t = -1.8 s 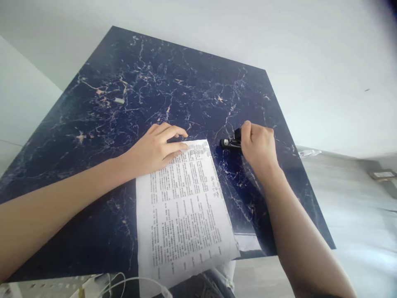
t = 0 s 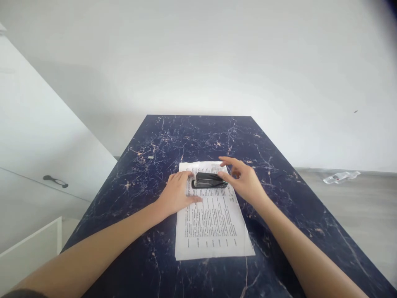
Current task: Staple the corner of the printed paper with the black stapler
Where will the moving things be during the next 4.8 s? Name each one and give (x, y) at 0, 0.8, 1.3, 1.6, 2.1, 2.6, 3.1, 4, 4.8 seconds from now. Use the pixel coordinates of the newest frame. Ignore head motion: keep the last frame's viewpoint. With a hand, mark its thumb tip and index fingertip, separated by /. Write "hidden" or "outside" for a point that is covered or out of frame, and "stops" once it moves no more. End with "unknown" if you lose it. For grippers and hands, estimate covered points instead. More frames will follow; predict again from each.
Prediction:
small strip of staples: (151, 157) (151, 157) (151, 157) (151, 157) (151, 157) (151, 157) (158, 159) (173, 164) (183, 177)
small strip of staples: hidden hidden hidden hidden (193, 195) (198, 204) (257, 160) (251, 160) (253, 159)
left hand: (201, 199)/(195, 175) (175, 165)/(186, 167) (178, 162)/(191, 164) (184, 169)/(188, 164) (192, 196)/(200, 192) (199, 205)/(200, 202) (160, 157)/(161, 149) (170, 164)/(174, 160) (181, 176)/(186, 175)
right hand: (219, 173)/(217, 158) (220, 182)/(213, 174) (220, 187)/(206, 182) (223, 183)/(212, 176) (208, 187)/(207, 180) (202, 212)/(194, 207) (259, 159)/(260, 158) (255, 160)/(248, 158) (238, 165)/(232, 164)

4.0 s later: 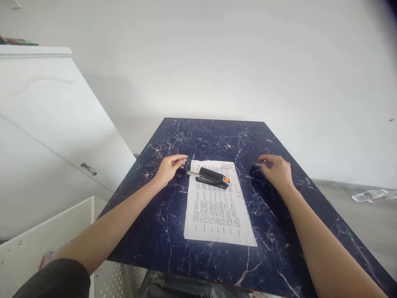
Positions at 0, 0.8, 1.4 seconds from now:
small strip of staples: (186, 160) (194, 171) hidden
left hand: (184, 159)/(187, 156) (193, 171)/(197, 170) (193, 173)/(198, 173)
right hand: (264, 162)/(258, 159) (247, 165)/(240, 164) (243, 169)/(236, 168)

